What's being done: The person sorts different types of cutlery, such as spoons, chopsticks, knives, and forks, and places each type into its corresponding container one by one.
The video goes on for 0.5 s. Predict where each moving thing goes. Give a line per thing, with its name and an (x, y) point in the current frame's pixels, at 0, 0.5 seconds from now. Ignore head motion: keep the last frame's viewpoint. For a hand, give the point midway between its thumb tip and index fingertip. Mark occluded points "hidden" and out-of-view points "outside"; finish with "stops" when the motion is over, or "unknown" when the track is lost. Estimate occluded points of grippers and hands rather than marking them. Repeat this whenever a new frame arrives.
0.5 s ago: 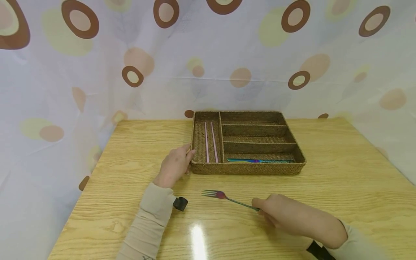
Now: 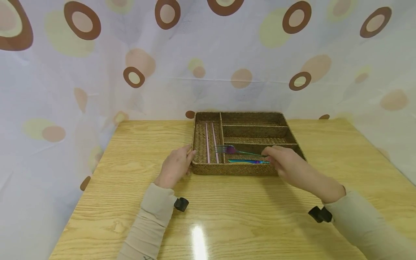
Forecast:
iridescent metal fork: (243, 152) (249, 125)
right hand: (266, 158) (268, 132)

